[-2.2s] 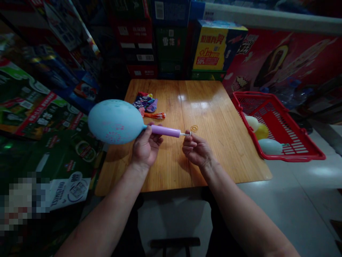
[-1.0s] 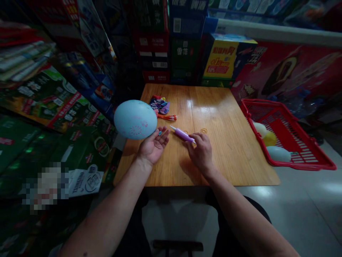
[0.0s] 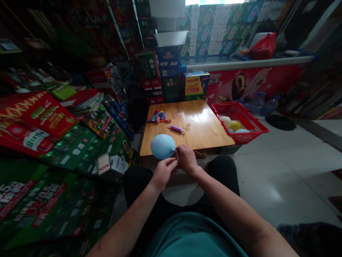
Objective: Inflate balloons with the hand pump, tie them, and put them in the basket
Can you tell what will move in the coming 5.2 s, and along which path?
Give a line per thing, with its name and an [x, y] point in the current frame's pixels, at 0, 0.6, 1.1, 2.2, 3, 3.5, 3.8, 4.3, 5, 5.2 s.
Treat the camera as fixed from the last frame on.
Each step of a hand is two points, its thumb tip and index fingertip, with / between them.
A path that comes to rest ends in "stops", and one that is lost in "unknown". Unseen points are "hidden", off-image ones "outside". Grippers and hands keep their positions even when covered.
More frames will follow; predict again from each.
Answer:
light blue printed balloon: [163, 146] [164, 163] [168, 168] [166, 154] [172, 149] [175, 158] [174, 160] [173, 153] [170, 158] [170, 157]
left hand: [178, 161]/[179, 159] [177, 170]/[184, 157] [177, 164]/[179, 162] [168, 145]/[170, 146] [169, 136]/[170, 137] [174, 141]/[174, 142] [174, 143]/[172, 142] [172, 140]/[171, 138] [173, 143]/[173, 142] [173, 142]/[175, 139]
right hand: [177, 151]/[177, 152] [178, 164]/[176, 168] [177, 163]/[178, 166] [178, 125]/[180, 126] [176, 126]/[178, 126] [176, 138]/[178, 137] [176, 137]/[178, 135] [174, 141]/[178, 142] [172, 140]/[174, 144] [170, 140]/[171, 144]

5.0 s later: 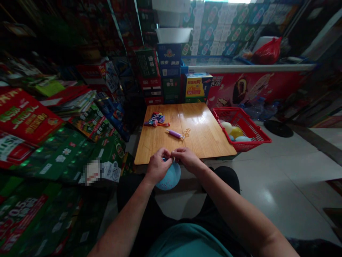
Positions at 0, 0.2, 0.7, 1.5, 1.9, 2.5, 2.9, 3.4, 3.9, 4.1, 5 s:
light blue printed balloon: [168, 175] [169, 175] [169, 175] [169, 175] [169, 175] [176, 180] [174, 184] [169, 178] [168, 180] [168, 181] [171, 184]
left hand: [173, 158]/[172, 156] [173, 156]/[174, 152] [174, 154]/[172, 154] [174, 159]/[178, 155] [175, 157]/[173, 155] [172, 158]/[176, 159] [175, 159]/[171, 159] [175, 156]/[174, 156] [177, 160]/[182, 163] [177, 160]/[182, 163] [174, 160]/[176, 163]
right hand: [171, 154]/[174, 158] [170, 154]/[171, 159] [178, 154]/[181, 155] [175, 154]/[174, 157] [173, 155]/[176, 158] [172, 155]/[171, 158] [175, 157]/[179, 162] [175, 159]/[179, 162] [177, 160]/[178, 162] [177, 161]/[178, 163] [175, 158]/[174, 161]

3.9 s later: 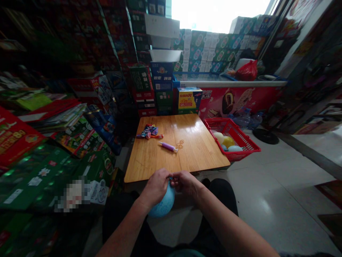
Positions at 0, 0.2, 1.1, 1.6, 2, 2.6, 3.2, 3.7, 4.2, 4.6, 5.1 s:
light blue printed balloon: [162, 199] [161, 200] [165, 204] [164, 201] [164, 187] [186, 164] [211, 138] [218, 134] [225, 129] stops
left hand: [170, 178]/[175, 180] [170, 177]/[175, 180] [167, 177]/[170, 181] [168, 174]/[167, 174] [171, 171]/[169, 167] [193, 157]/[186, 151] [220, 133]/[213, 128] unknown
right hand: [171, 177]/[172, 179] [171, 178]/[172, 180] [168, 175]/[167, 178] [169, 177]/[168, 179] [175, 172]/[174, 174] [206, 154]/[205, 156] unknown

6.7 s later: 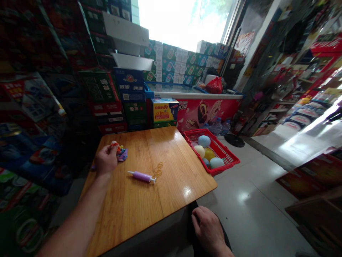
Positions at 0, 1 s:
right hand: [196, 215]/[193, 218] [150, 192]/[148, 196]

